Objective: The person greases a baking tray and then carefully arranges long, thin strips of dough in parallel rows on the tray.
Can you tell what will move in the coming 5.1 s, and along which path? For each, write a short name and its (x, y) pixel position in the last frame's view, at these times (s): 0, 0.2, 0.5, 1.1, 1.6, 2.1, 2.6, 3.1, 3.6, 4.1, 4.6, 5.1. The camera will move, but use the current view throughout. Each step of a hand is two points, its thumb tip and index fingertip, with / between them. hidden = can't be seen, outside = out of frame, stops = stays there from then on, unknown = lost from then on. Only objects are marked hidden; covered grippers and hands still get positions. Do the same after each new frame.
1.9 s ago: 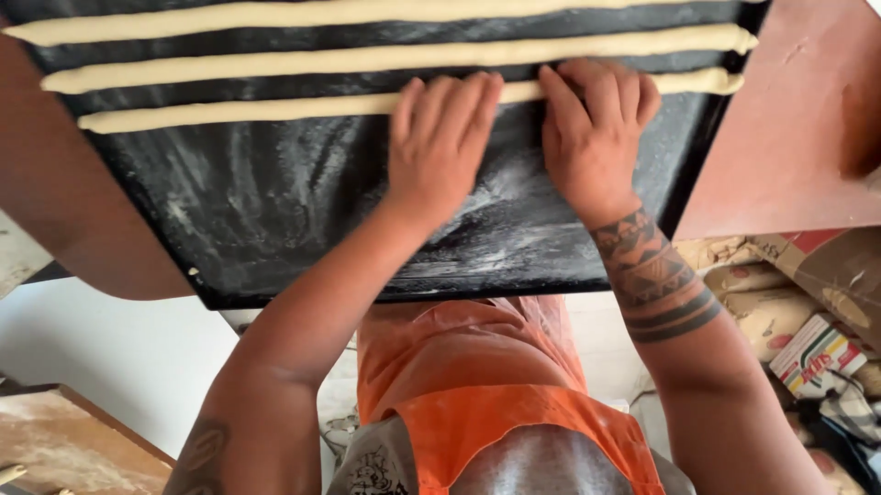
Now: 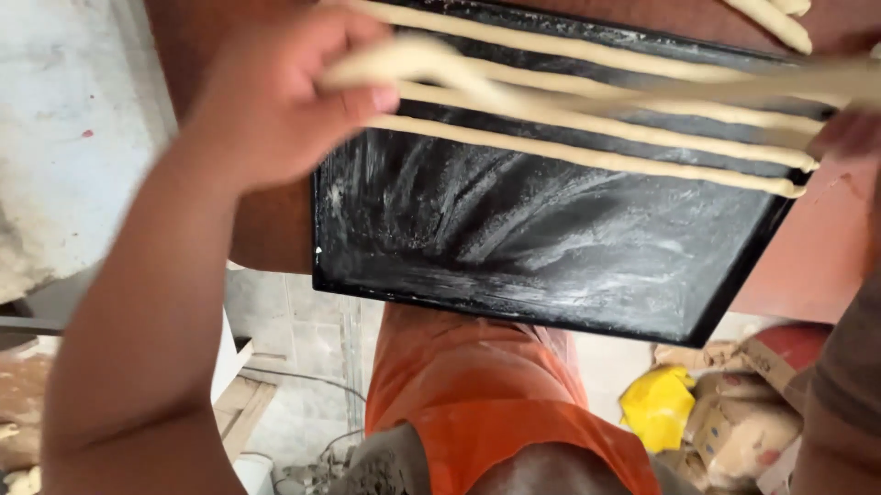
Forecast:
long thin dough strip: (619, 100) (607, 190) (538, 188) (488, 185) (472, 168) (505, 178) (534, 184) (535, 190) (564, 191) (585, 189) (572, 190) (548, 188)
left hand: (393, 87)/(396, 69) (360, 178)/(376, 159) (333, 201)/(320, 189) (329, 166)/(332, 152) (326, 146)/(328, 142) (328, 155)/(327, 138) (497, 189)/(510, 176) (623, 187)/(634, 191) (655, 204)/(667, 199) (706, 195)/(719, 200) (697, 228)/(742, 216) (648, 250)/(669, 219)
right hand: (851, 166)/(851, 178) (811, 207)/(821, 202) (687, 227)/(695, 209) (497, 193)/(497, 178) (472, 177)/(480, 162) (508, 190)/(521, 172) (561, 195)/(564, 178) (699, 231)/(732, 217) (741, 222)/(760, 211) (766, 219)/(776, 209) (768, 227)/(775, 208) (688, 255)/(730, 216)

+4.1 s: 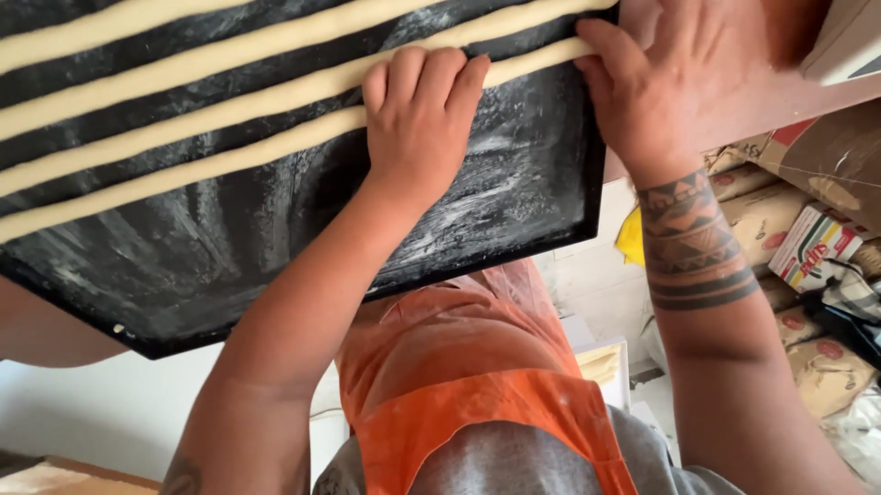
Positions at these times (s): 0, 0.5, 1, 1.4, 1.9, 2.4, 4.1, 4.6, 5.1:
long thin dough strip: (314, 132) (317, 132) (300, 136) (312, 125) (331, 118) (289, 144) hidden (279, 146) (279, 146)
long thin dough strip: hidden hidden hidden hidden hidden hidden outside (129, 170) (283, 233)
left hand: (469, 62)/(483, 65) (507, 99)/(532, 68) (456, 159)/(454, 111) (412, 176)/(379, 116) (251, 212)/(193, 170) outside outside outside (112, 290)/(88, 284)
right hand: (580, 49)/(594, 23) (597, 54)/(591, 23) (496, 149)/(531, 67) (398, 204)/(407, 103) (272, 218)/(283, 131) (128, 224)/(79, 199) unknown

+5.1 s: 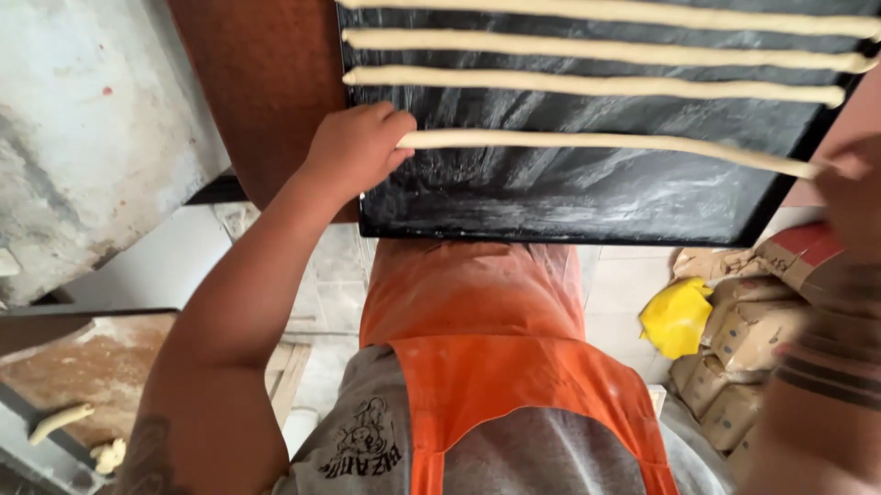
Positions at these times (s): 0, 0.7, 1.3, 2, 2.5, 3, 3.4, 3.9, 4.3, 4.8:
long thin dough strip: (599, 140) (582, 138) (565, 118) (561, 118) (584, 117) (597, 111) (609, 117) (631, 120) stops
left hand: (407, 150)/(400, 137) (384, 140)/(371, 133) (376, 108)/(374, 106) (367, 112)/(366, 96) (363, 110)/(369, 94) (493, 125)/(509, 94) (674, 135)/(704, 116) (743, 137)/(776, 123) (760, 134)/(798, 114) (796, 129)/(833, 115)

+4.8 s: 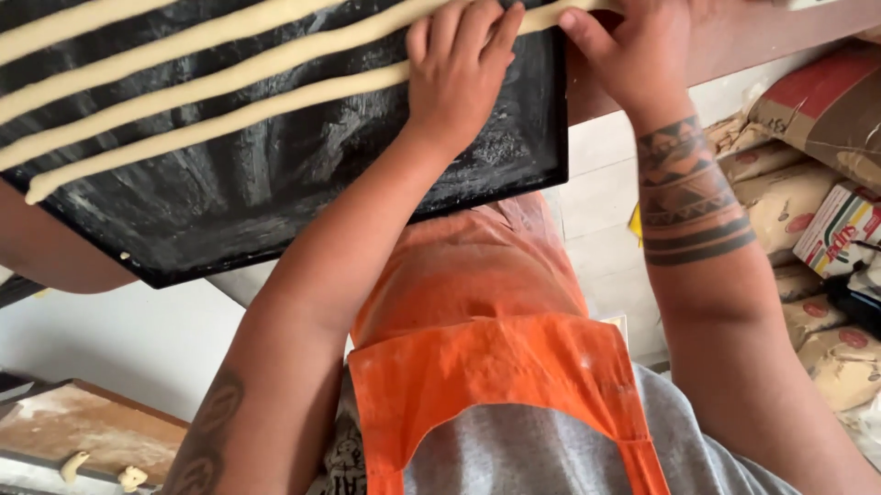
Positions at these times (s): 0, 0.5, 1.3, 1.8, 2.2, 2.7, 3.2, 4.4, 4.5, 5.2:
long thin dough strip: (303, 96) (308, 105) (282, 108) (275, 111) (277, 111) (286, 108) (293, 102) (276, 107) stops
left hand: (508, 42)/(517, 19) (520, 48)/(528, 15) (432, 68)/(426, 46) (408, 67)/(403, 49) (437, 112)/(432, 78) (394, 130)/(365, 76) (193, 187)/(142, 146) outside outside outside
right hand: (566, 15)/(604, 22) (572, 8)/outside (532, 32)/(539, 5) (543, 30)/(546, 5) (528, 57)/(549, 4) (370, 161)/(375, 73) (323, 164)/(344, 77) outside outside outside

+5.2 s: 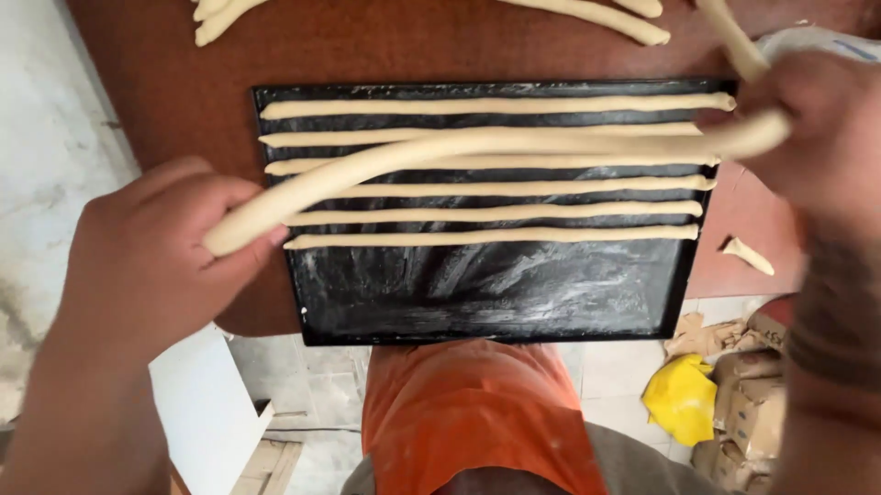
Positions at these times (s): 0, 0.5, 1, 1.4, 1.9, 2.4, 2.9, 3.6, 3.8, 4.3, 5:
long thin dough strip: (509, 140) (497, 289) (490, 280) (480, 283) (467, 277) (446, 267) (444, 269) (466, 263) (483, 264) (508, 268) (505, 263)
left hand: (288, 241)/(263, 222) (310, 312)/(297, 296) (338, 299)/(326, 292) (329, 299)/(301, 301) (309, 284)/(302, 276) (313, 263)/(306, 255) (303, 262)/(297, 262) (300, 261)/(300, 255) (315, 271)/(314, 256) (540, 272)/(556, 256) (578, 262)/(591, 247)
right hand: (696, 111)/(739, 114) (690, 296)/(701, 279) (651, 271)/(662, 258) (412, 286)/(419, 282) (446, 272)/(455, 265) (412, 266)/(424, 249) (415, 262)/(417, 249) (524, 264)/(524, 253) (560, 266)/(563, 253) (685, 292)/(710, 279) (721, 268)/(722, 249)

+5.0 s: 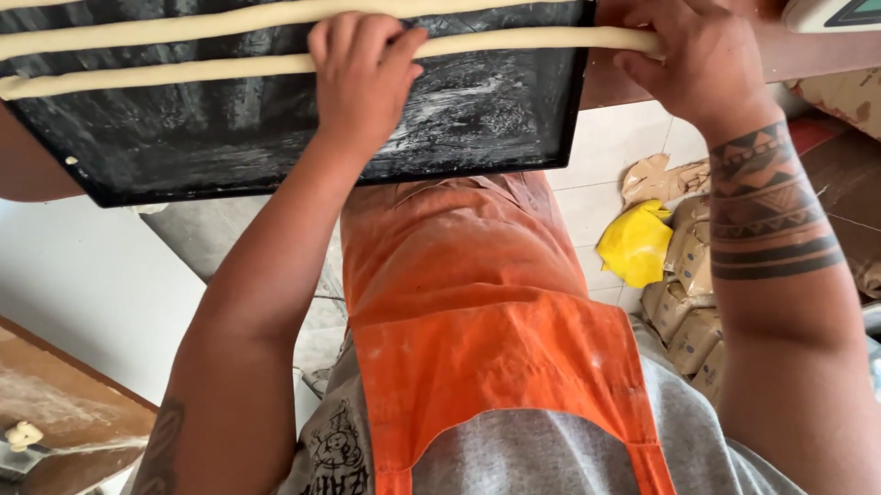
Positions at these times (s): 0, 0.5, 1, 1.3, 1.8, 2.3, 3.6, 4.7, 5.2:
long thin dough strip: (296, 63) (319, 60) (331, 60) (329, 62) (316, 59) (293, 75) (279, 71) (305, 65) (296, 69)
left hand: (425, 63)/(426, 29) (553, 33)/(563, 20) (560, 40)/(566, 25) (563, 26)/(568, 24) (555, 33)/(565, 18) (454, 89)/(496, 126) (440, 74)/(438, 37) (524, 87)/(553, 50) (405, 103)/(379, 41)
right hand: (628, 57)/(630, 23) (606, 25)/(615, 26) (588, 41)/(608, 31) (588, 28)/(633, 38) outside (472, 133)/(465, 89) (589, 59)/(597, 26) (564, 64)/(587, 15) (426, 113)/(453, 32)

